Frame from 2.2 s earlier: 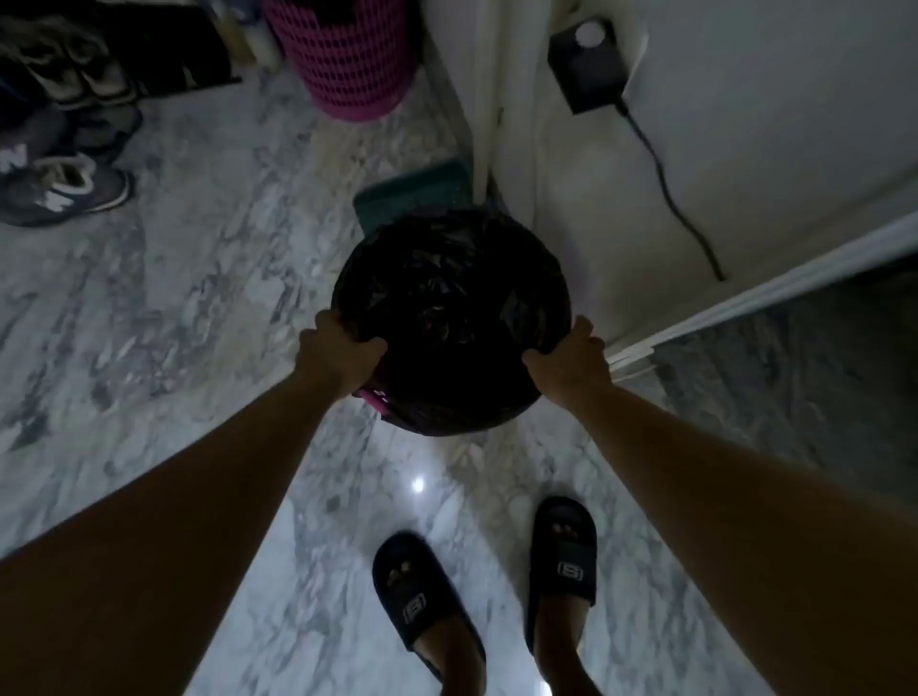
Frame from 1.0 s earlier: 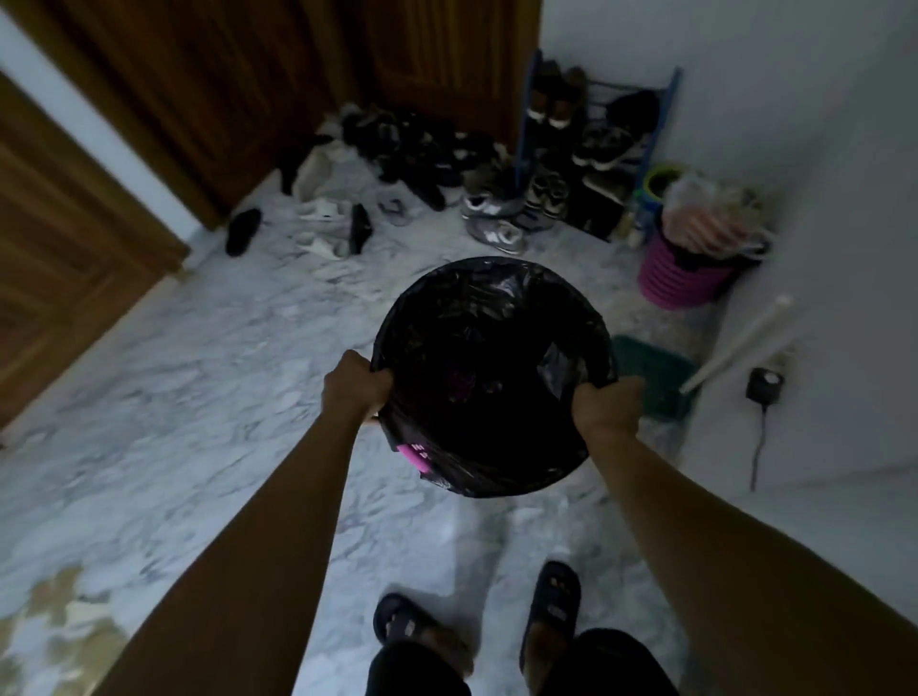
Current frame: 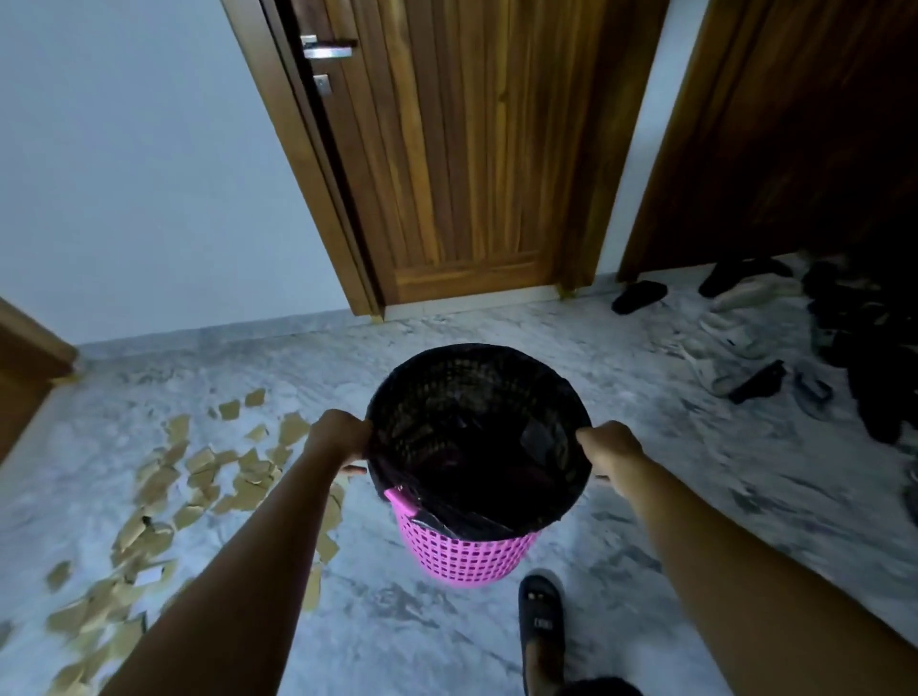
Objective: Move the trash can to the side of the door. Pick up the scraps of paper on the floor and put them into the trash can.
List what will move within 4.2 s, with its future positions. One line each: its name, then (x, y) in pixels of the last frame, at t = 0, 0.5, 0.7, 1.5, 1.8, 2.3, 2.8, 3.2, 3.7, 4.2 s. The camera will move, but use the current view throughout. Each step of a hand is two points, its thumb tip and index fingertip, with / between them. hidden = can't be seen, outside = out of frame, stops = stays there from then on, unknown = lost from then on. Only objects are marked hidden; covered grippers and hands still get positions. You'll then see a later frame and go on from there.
pink trash can with black liner: (478, 456) (457, 371) (460, 380) (458, 378) stops
left hand: (379, 427)/(369, 445) (387, 360)/(391, 366) (402, 369)/(404, 366) (423, 375)/(414, 374) (412, 354)/(400, 355) (337, 338)/(325, 340) (105, 582)/(80, 574) outside outside outside
right hand: (582, 437)/(588, 449) (527, 363)/(527, 375) (516, 374)/(518, 375) (492, 375)/(503, 370) (478, 351)/(487, 344) (413, 327)/(416, 317) (229, 493)/(221, 456) (143, 610)/(130, 563) (121, 572)/(108, 542) (86, 688)/(68, 666)

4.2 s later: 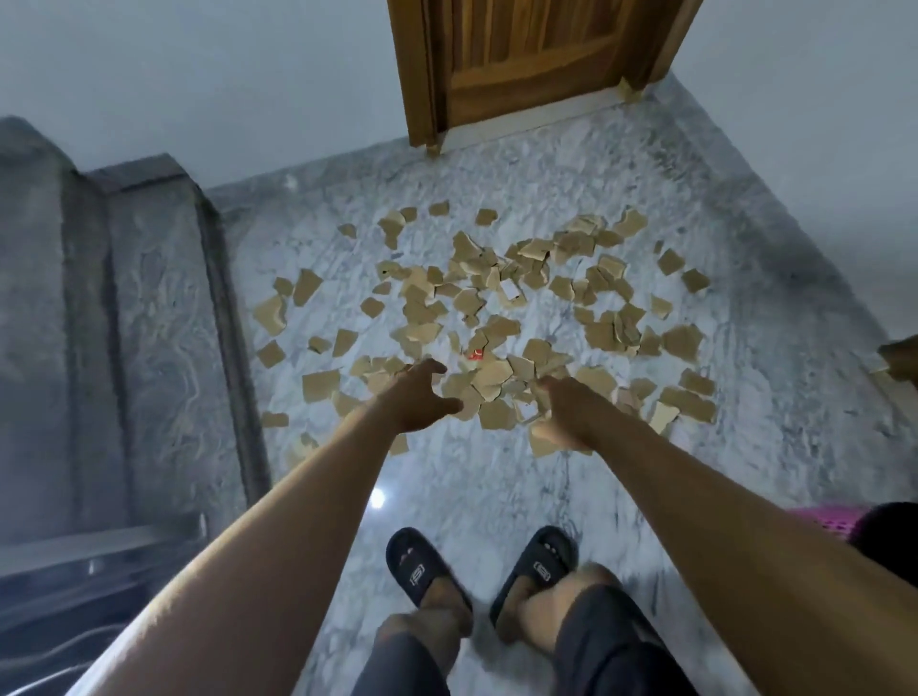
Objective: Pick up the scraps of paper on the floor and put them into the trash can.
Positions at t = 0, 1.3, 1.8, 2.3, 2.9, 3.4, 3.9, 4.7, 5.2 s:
handful of brown cardboard scraps: (304, 452) (318, 471) (312, 452) (327, 453) (353, 459) (361, 439) (376, 416) (389, 415) (389, 383)
handful of tan and cream cardboard scraps: hidden (380, 451) (369, 471) (371, 472) (387, 405) (401, 414) (418, 379) (425, 382) (452, 400)
left hand: (462, 404)/(443, 370) (334, 484)/(305, 467) (320, 463)/(300, 450) (324, 459)/(305, 447) (352, 471)/(341, 450) (362, 446)/(349, 432) (384, 422)/(366, 399) (387, 424)/(380, 417) (390, 392)/(384, 371)
right hand: (536, 427)/(533, 382) (379, 457)/(385, 445) (379, 475)/(368, 456) (381, 470)/(372, 460) (385, 414)/(388, 393) (401, 423)/(410, 401) (416, 393)/(425, 376) (427, 389)/(432, 372) (453, 408)/(448, 388)

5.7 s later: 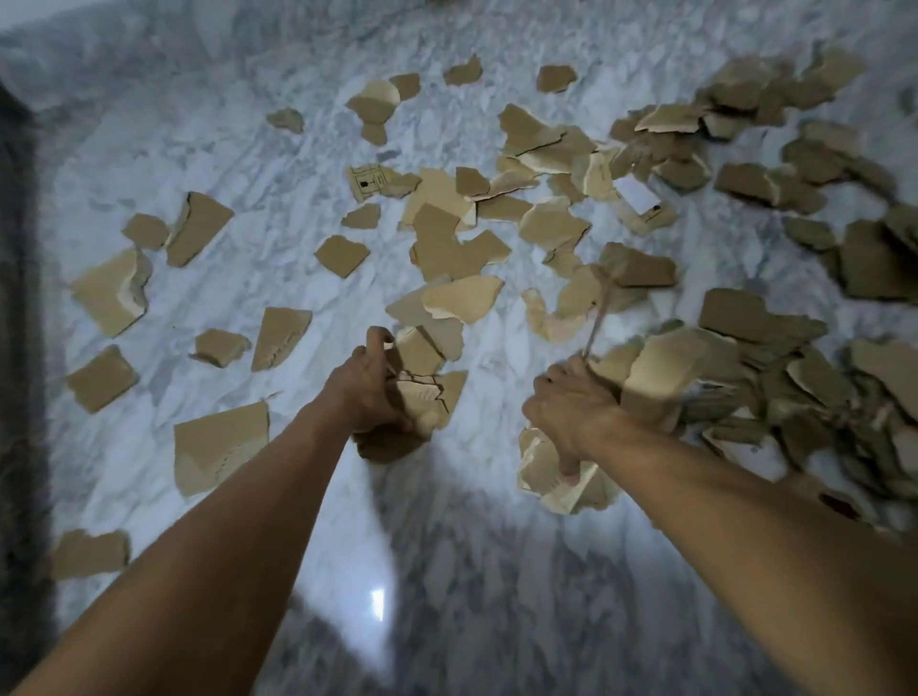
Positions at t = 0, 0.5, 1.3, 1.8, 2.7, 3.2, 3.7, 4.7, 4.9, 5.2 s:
handful of brown cardboard scraps: (410, 397) (419, 398) (609, 497) (644, 445) (708, 459) (699, 444) (755, 429) outside hidden hidden
handful of tan and cream cardboard scraps: (562, 468) (533, 423) (799, 436) (844, 454) (786, 493) (777, 482) (825, 490) outside hidden hidden
left hand: (415, 430)/(390, 352) (425, 422)/(400, 385) (588, 520)/(585, 462) (640, 482)/(632, 455) (765, 477)/(755, 431) (749, 461)/(717, 421) (835, 467)/(789, 404) outside unknown
right hand: (577, 476)/(539, 414) (528, 432)/(521, 387) (815, 394)/(835, 367) (874, 417)/(885, 404) (797, 442)/(772, 435) (783, 435)/(748, 425) (867, 456)/(830, 431) outside unknown

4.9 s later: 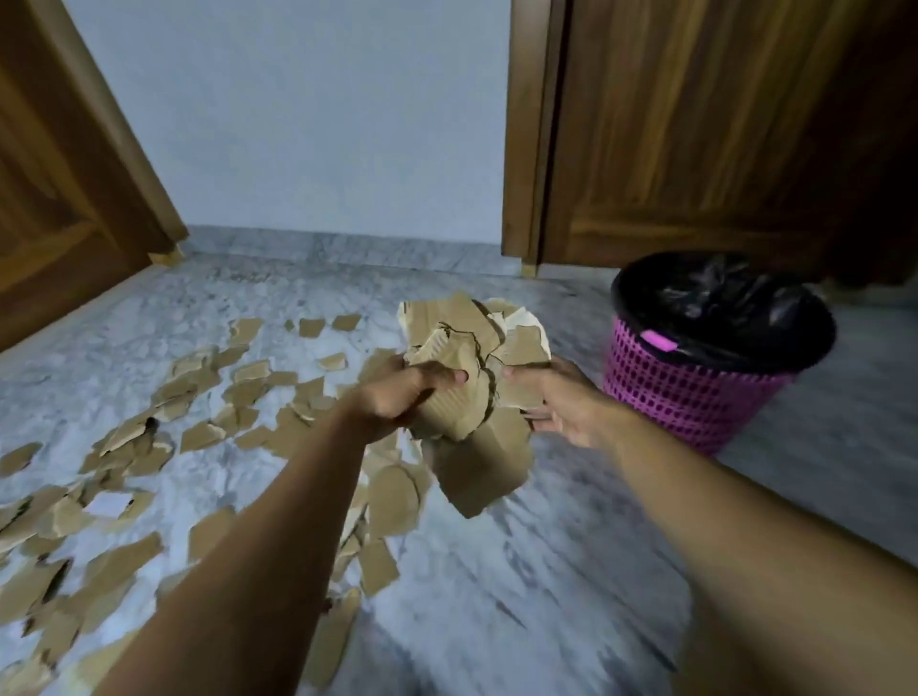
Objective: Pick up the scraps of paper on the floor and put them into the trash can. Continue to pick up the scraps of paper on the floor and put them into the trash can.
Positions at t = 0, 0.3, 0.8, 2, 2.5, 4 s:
handful of brown cardboard scraps: (453, 387) (633, 273) (747, 243) hidden hidden hidden
handful of tan and cream cardboard scraps: (499, 399) (679, 286) (782, 251) hidden hidden hidden
bunch of pale cardboard scraps: hidden hidden hidden (338, 502) (338, 502) (327, 517)
left hand: (466, 379)/(464, 382) (650, 265)/(643, 264) (746, 252)/(737, 236) (360, 353)/(363, 358) (313, 441)/(309, 441) (336, 623)/(320, 549)
right hand: (499, 370)/(503, 363) (687, 261)/(692, 255) (794, 236)/(802, 228) (420, 368)/(419, 362) (365, 463)/(345, 447) (340, 540)/(330, 507)

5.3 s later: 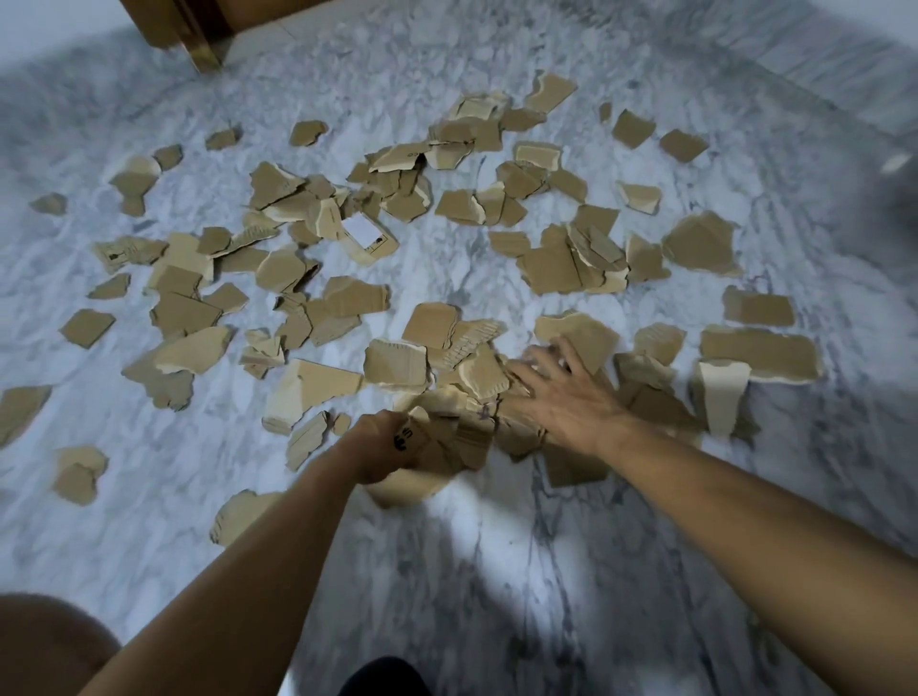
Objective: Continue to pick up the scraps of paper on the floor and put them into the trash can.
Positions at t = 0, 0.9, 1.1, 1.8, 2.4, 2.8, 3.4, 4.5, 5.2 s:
bunch of cardboard scraps with black print: (420, 456) (540, 445) (549, 438) (460, 439) (444, 436) (398, 398) (466, 409) (519, 376) (460, 341)
bunch of pale cardboard scraps: (534, 416) (628, 433) (624, 436) (565, 431) (571, 435) (556, 412) (547, 420) (619, 326) (582, 372)
left hand: (417, 456)/(403, 432) (530, 464)/(534, 400) (537, 450)/(546, 391) (459, 458)/(446, 404) (441, 437)/(419, 392) (404, 405)/(380, 399) (466, 432)/(462, 384) (515, 382)/(507, 356) (457, 354)/(439, 352)
right hand: (556, 418)/(516, 402) (613, 447)/(670, 400) (614, 454)/(644, 421) (595, 429)/(565, 405) (573, 467)/(588, 428) (520, 429)/(556, 384) (531, 444)/(552, 401) (602, 332)/(621, 315) (558, 379)/(583, 344)

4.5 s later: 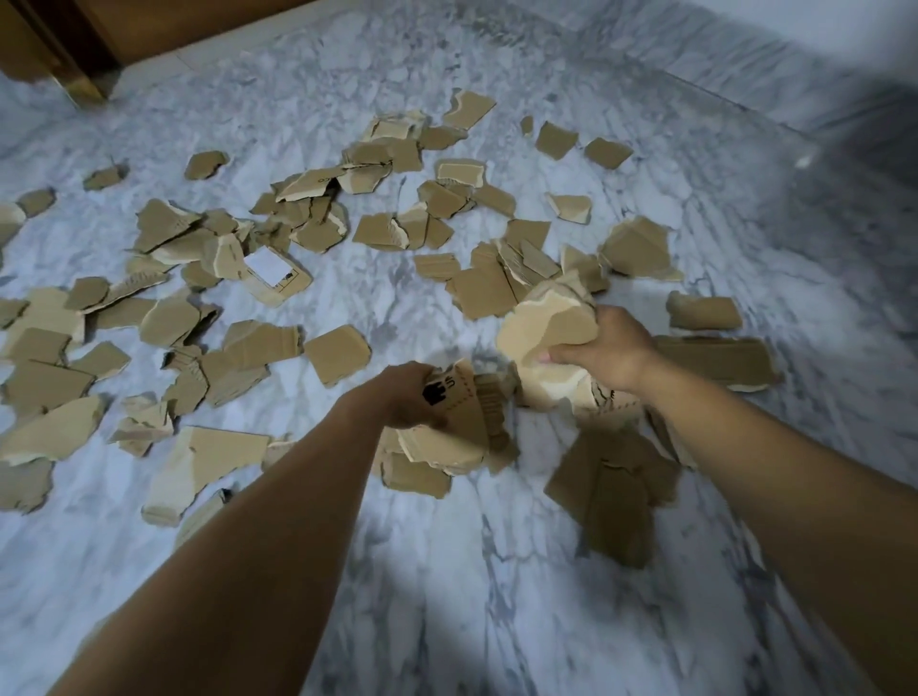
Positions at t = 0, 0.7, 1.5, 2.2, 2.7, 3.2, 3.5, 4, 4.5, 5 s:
bunch of cardboard scraps with black print: (452, 419) (361, 391) (351, 445) (436, 443) (438, 443) (417, 414) (484, 470) (492, 472) (575, 341) outside
bunch of pale cardboard scraps: (556, 349) (521, 408) (505, 416) (510, 393) (602, 385) (609, 482) (599, 486) (605, 489) (714, 405) outside
left hand: (451, 424)/(441, 393) (364, 406)/(345, 404) (343, 464)/(328, 450) (431, 458)/(425, 384) (429, 458)/(414, 401) (408, 432)/(388, 369) (476, 494)/(462, 449) (488, 486)/(483, 448) (596, 349)/(568, 328) outside
right hand: (539, 357)/(559, 336) (493, 421)/(521, 373) (481, 424)/(506, 390) (494, 396)/(534, 354) (571, 375)/(589, 362) (595, 479)/(623, 420) (590, 491)/(619, 447) (591, 490)/(621, 440) (703, 379)/(688, 367) outside

